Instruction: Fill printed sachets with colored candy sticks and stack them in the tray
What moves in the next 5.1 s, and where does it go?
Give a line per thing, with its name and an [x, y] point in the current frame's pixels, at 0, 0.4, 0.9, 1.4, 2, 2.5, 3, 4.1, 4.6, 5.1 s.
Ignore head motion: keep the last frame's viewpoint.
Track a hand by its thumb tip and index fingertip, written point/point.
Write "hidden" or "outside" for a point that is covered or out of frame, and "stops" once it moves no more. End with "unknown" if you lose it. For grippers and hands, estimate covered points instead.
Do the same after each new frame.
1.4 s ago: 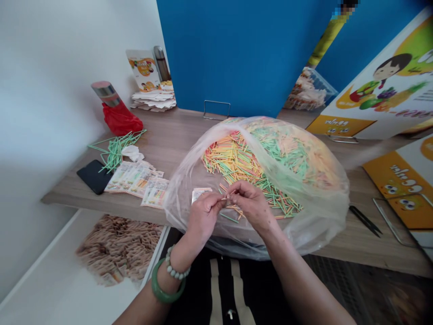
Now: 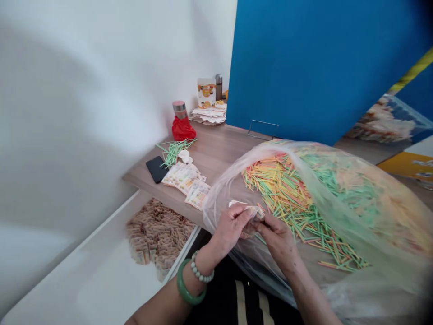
printed sachet: [252, 219] [199, 186] [197, 192] stops
printed sachet: hidden hidden [238, 218] [254, 231] [262, 259] [264, 262] [279, 262] [277, 262] [273, 249] [293, 236]
left hand: [255, 213]/[259, 215] [202, 186]/[203, 189] [222, 200]/[225, 203] [253, 237]/[258, 239] [252, 262]/[252, 261] [253, 264]/[255, 266] [277, 264]/[280, 272] [278, 269]/[278, 274] [271, 249]/[277, 250] [296, 225]/[299, 217]
right hand: [252, 221]/[248, 220] [245, 220]/[246, 217] [255, 217]/[249, 220] [278, 231]/[270, 222] [279, 220]/[269, 213] [290, 223]/[280, 212] [295, 228]/[299, 223] [276, 206]/[276, 206] [288, 211]/[282, 213] unknown

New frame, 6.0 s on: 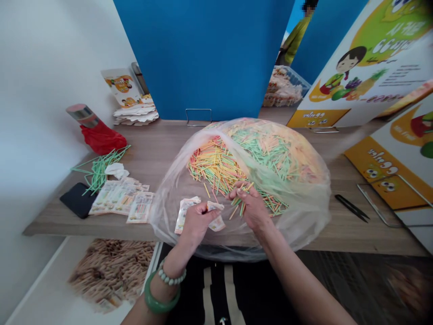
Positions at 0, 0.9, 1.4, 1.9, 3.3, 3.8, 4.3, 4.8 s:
printed sachet: [216, 217] [222, 220] [224, 225] [223, 223] [235, 199] [222, 206] [185, 235] [137, 198]
handful of colored candy sticks: [241, 198] [243, 195] [238, 194] [231, 200] [238, 181] hidden hidden hidden
left hand: [221, 210]/[220, 210] [222, 215]/[218, 218] [228, 218]/[217, 222] [225, 215]/[219, 221] [235, 188]/[237, 189] [227, 199]/[227, 192] [177, 224]/[181, 226] [136, 194]/[141, 194]
right hand: [238, 189]/[238, 188] [239, 188]/[239, 191] [232, 189]/[232, 192] [225, 197]/[225, 200] [239, 180]/[234, 174] [229, 202]/[230, 206] [193, 242]/[189, 237] [203, 223]/[199, 226]

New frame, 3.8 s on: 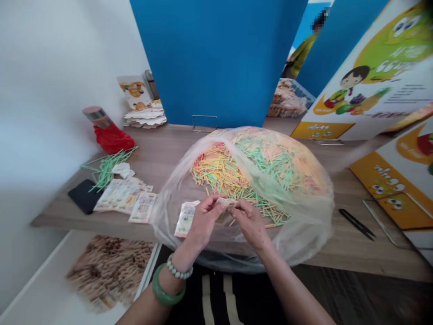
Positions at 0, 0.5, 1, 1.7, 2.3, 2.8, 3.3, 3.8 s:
printed sachet: [224, 210] [186, 236] [143, 197] [148, 208] [148, 208] [148, 208] [140, 204] [132, 205]
batch of filled printed sachets: [120, 196] [120, 196] [120, 196] [127, 195] [124, 195] [138, 199] [131, 203] [126, 204]
left hand: [229, 204]/[229, 198] [179, 224]/[183, 227] [141, 192]/[147, 193] [129, 194]/[133, 192] [111, 190]/[107, 198] [124, 193]/[118, 190] [127, 205]/[129, 196] [127, 206]/[125, 197]
right hand: [231, 207]/[232, 212] [193, 244]/[190, 239] [204, 226]/[200, 229] [195, 231]/[186, 229] [133, 187]/[133, 180] [156, 215]/[158, 219] [142, 206]/[153, 204] [138, 206]/[143, 200]

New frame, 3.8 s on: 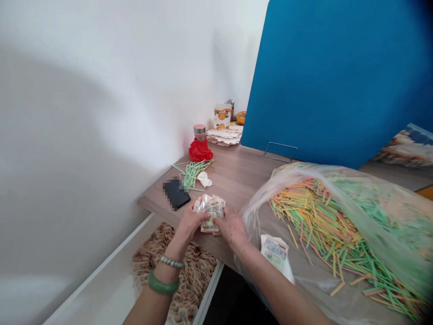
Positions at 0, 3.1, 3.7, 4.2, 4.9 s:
batch of filled printed sachets: [210, 212] outside outside outside outside
left hand: [213, 215]/[207, 205] [155, 324]/[146, 310] [153, 322]/[145, 304] [151, 324]/[146, 302] [154, 317]/[154, 307]
right hand: [218, 218]/[220, 213] [149, 318]/[154, 314] unknown

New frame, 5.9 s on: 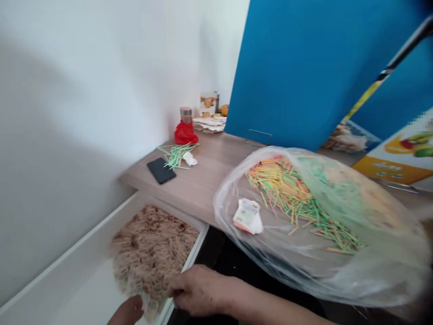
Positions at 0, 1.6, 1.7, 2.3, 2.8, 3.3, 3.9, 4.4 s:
stack of empty printed sachets: [248, 216] [248, 216] [248, 216] [248, 217] [248, 216] [249, 217] [242, 205] [242, 205]
right hand: [178, 306]/[173, 309] [352, 217]/[347, 211] [331, 218]/[319, 214] [261, 213]/[259, 218] [256, 216]/[253, 213] [253, 217]/[250, 207] [253, 205]/[248, 196] [255, 203]/[251, 201]

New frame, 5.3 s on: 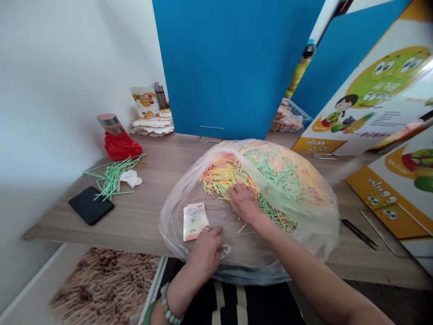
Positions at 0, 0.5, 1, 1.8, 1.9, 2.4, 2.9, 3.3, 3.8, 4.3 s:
printed sachet: [224, 250] [223, 254] [221, 243] [236, 223] [234, 225] [240, 254] [252, 246] [262, 249] [238, 235] [235, 241]
handful of colored candy sticks: hidden hidden hidden [244, 219] [245, 221] [252, 225] [257, 231] [261, 237] [260, 224] [259, 223]
left hand: [218, 248]/[224, 250] [217, 252]/[222, 254] [220, 248]/[225, 248] [230, 227]/[235, 234] [232, 227]/[232, 234] [249, 247]/[251, 244] [254, 246]/[252, 251] [256, 247]/[264, 252] [242, 227]/[242, 226] [236, 231]/[238, 235]
right hand: [232, 199]/[230, 195] [234, 194]/[233, 193] [250, 186]/[248, 182] [243, 226]/[242, 229] [245, 227]/[243, 229] [245, 230]/[245, 232] [251, 230]/[249, 235] [251, 238]/[249, 235] [259, 224]/[256, 226] [261, 217]/[259, 218]

